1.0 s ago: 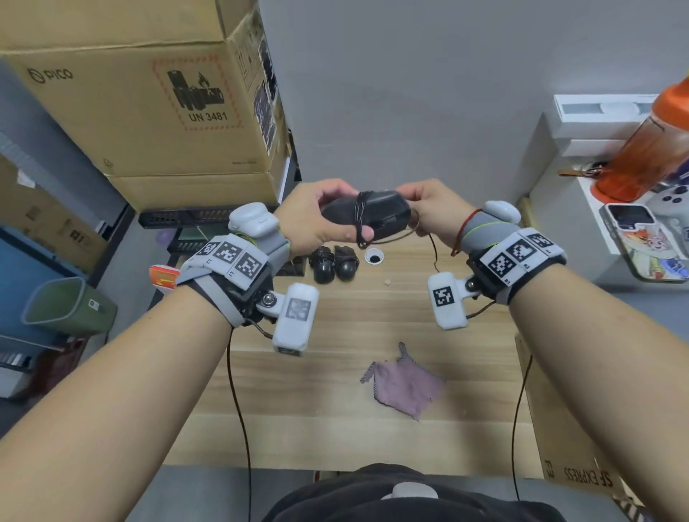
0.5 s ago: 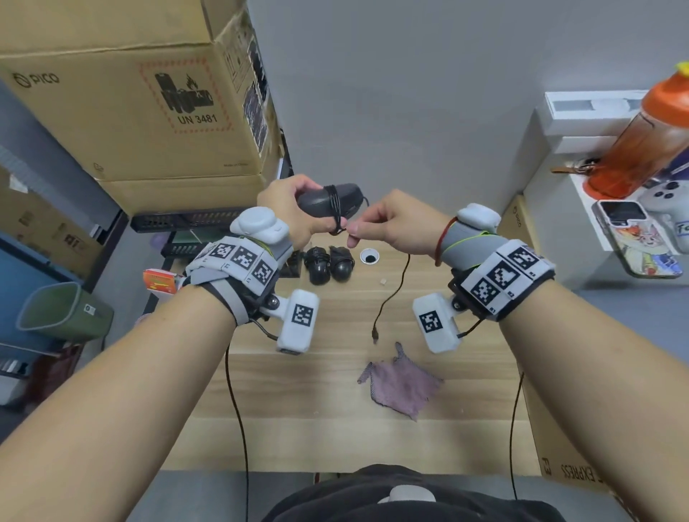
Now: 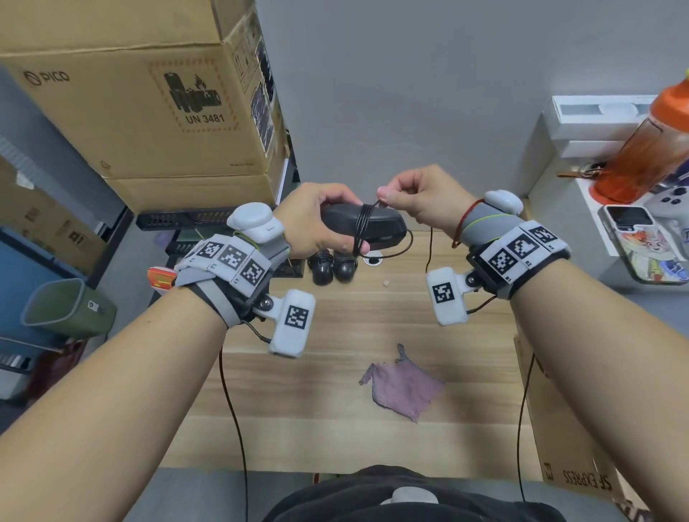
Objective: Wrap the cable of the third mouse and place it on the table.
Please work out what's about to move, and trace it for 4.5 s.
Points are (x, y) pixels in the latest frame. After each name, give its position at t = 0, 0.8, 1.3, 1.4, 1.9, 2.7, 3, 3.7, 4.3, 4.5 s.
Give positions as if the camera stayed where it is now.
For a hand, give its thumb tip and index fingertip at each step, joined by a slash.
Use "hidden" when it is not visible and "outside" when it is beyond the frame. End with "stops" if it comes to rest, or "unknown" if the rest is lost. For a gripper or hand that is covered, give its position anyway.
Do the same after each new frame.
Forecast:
black wired mouse: (364, 223) (332, 211) (370, 236) (373, 225) (358, 196) (353, 264) (343, 289) (336, 324) (311, 298) (306, 293)
purple cleaning cloth: (404, 386) (404, 386) (404, 386) (404, 386) (404, 386) (404, 386) (404, 386) (382, 373) (320, 294) (293, 295)
left hand: (370, 251)/(363, 217) (335, 232)/(324, 209) (373, 256)/(360, 232) (377, 248)/(362, 221) (358, 195)/(348, 184) (347, 232)/(359, 245) (336, 268)/(343, 274) (330, 307)/(336, 313) (310, 284)/(314, 292) (296, 281)/(300, 287)
right hand: (375, 190)/(383, 205) (348, 221)/(353, 238) (366, 199)/(381, 211) (376, 201)/(384, 212) (371, 211)/(357, 204) (359, 232)/(354, 248) (369, 289)/(381, 299) (392, 378)/(393, 375) (321, 292)/(328, 289) (306, 306)/(308, 300)

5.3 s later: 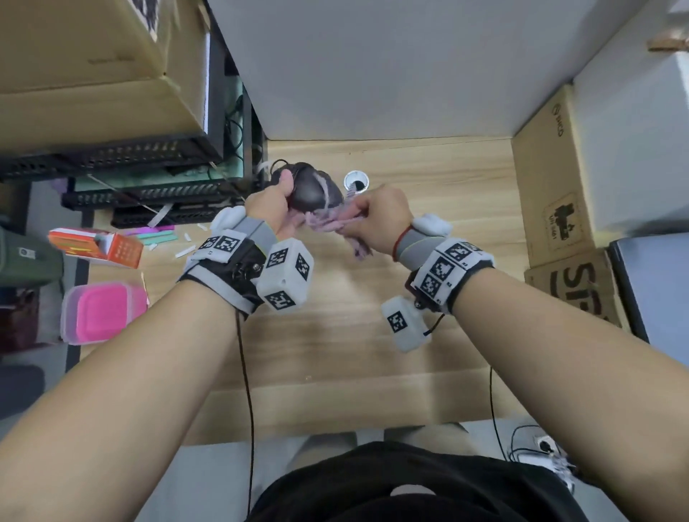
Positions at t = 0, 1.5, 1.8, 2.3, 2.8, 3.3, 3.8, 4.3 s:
black wired mouse: (309, 189) (358, 199) (357, 194) (351, 191) stops
purple cleaning cloth: (336, 220) (375, 161) (376, 162) (370, 155) (391, 170) (321, 247) (217, 309) (223, 315)
left hand: (293, 175)/(294, 187) (360, 206)/(346, 169) (358, 201)/(349, 163) (339, 199)/(331, 174) (343, 199)/(343, 178) (318, 260)/(312, 258) (202, 287)/(209, 289) (228, 328)/(236, 310)
right hand: (342, 227)/(344, 226) (362, 196)/(373, 184) (363, 196)/(374, 184) (366, 190)/(369, 178) (396, 171)/(400, 179) (334, 242)/(338, 240) (263, 285)/(265, 278) (268, 317)/(257, 308)

